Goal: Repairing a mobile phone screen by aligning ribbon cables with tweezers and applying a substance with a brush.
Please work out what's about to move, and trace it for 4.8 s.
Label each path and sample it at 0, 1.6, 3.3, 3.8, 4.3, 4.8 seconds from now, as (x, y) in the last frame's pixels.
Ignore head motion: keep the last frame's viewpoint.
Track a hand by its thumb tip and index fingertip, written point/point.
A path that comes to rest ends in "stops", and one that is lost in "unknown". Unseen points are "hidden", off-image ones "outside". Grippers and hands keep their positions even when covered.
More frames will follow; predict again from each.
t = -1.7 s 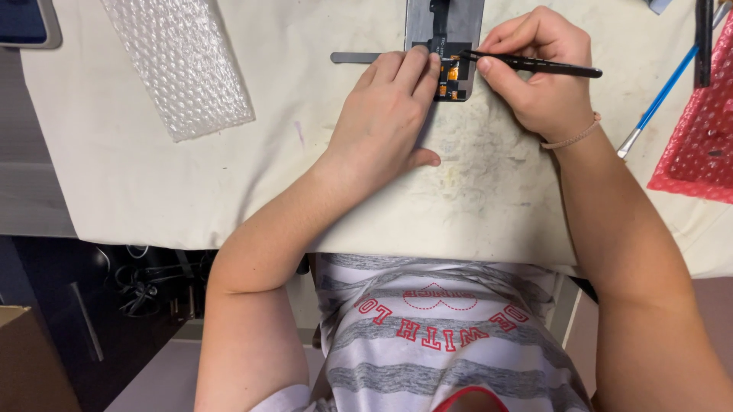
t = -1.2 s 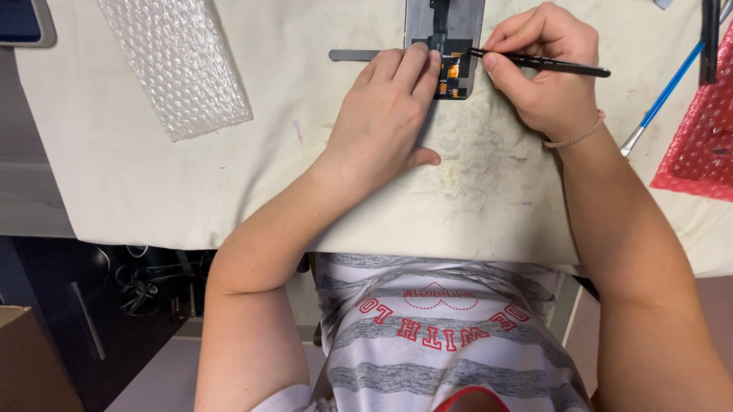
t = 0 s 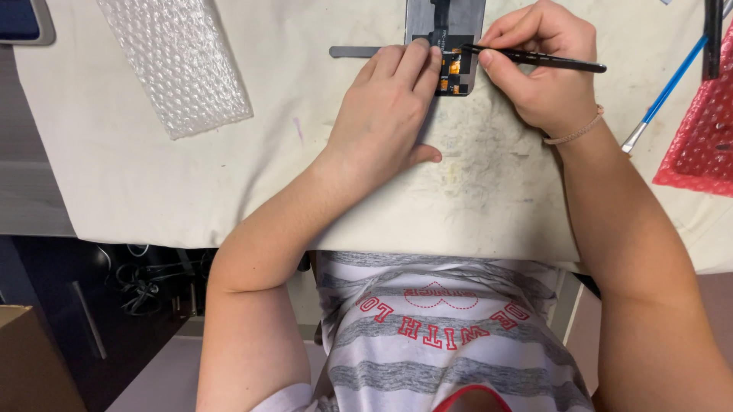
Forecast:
black-handled fine brush: (536, 58) (531, 68) (522, 65) stops
black curved tweezers: (370, 51) hidden hidden (376, 27) stops
right hand: (483, 47)/(505, 52) (479, 59)/(501, 63) (473, 57)/(493, 62) (474, 56)/(493, 61) (476, 55)/(495, 61) (478, 55)/(499, 61)

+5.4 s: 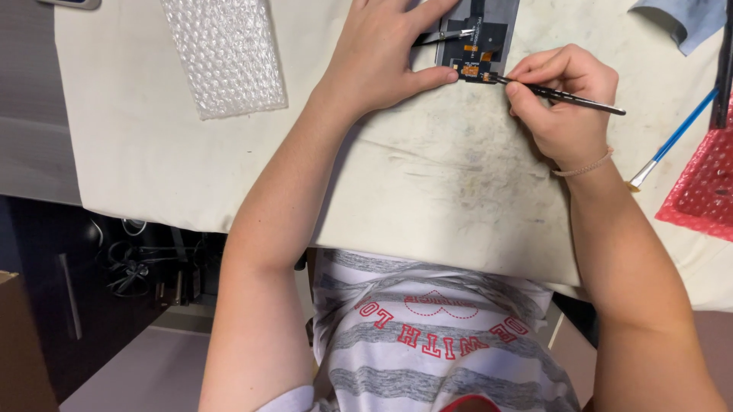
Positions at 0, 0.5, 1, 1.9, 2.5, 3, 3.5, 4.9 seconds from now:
right hand: (512, 79)/(530, 87) (498, 77)/(521, 83) (500, 75)/(523, 81) (502, 72)/(525, 78) (498, 76)/(522, 81) (497, 77)/(521, 81) (499, 73)/(519, 80) (495, 77)/(520, 82)

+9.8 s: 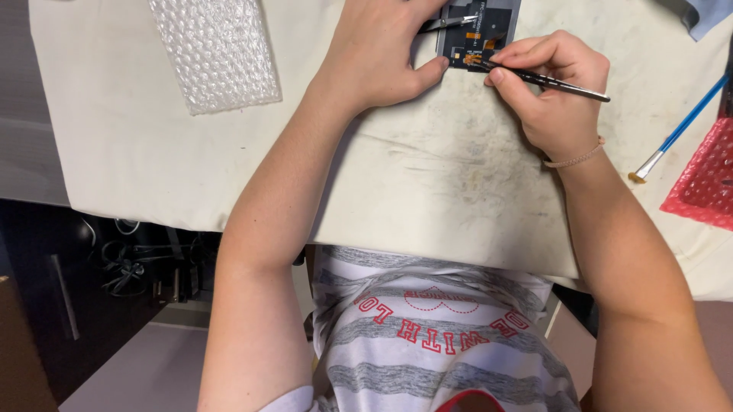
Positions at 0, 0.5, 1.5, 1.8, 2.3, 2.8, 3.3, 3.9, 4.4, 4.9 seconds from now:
left hand: (441, 60)/(441, 18) (444, 60)/(451, 1) (446, 59)/outside (445, 59)/outside (445, 60)/outside (445, 58)/outside (444, 58)/outside (446, 61)/outside stops
right hand: (491, 67)/(515, 71) (492, 66)/(515, 68) (495, 66)/(519, 70) (495, 69)/(519, 73) (501, 62)/(525, 68) (502, 65)/(526, 71) (500, 66)/(526, 72) (505, 61)/(526, 70) (504, 63)/(526, 74) (501, 68)/(524, 79)

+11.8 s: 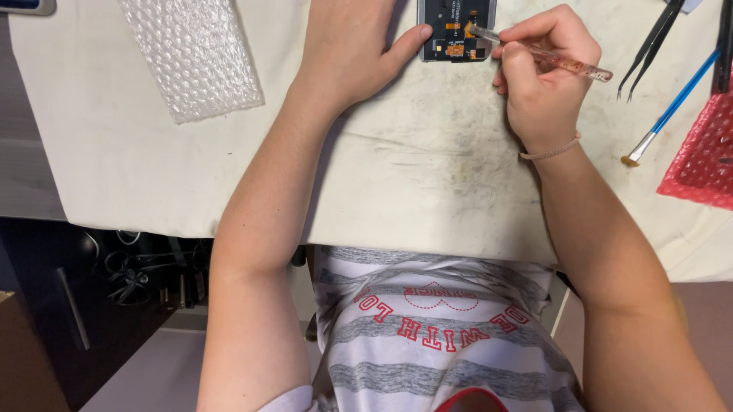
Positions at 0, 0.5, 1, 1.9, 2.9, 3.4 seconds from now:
brush with clear glitter handle: (543, 55) (552, 44) (527, 24) (524, 13) (540, 8) (537, 2)
right hand: (514, 43)/(509, 43) (520, 44)/(508, 45) (500, 27)/(487, 29) (497, 8)/(489, 9) (510, 10)/(499, 10) (507, 3)/(497, 1)

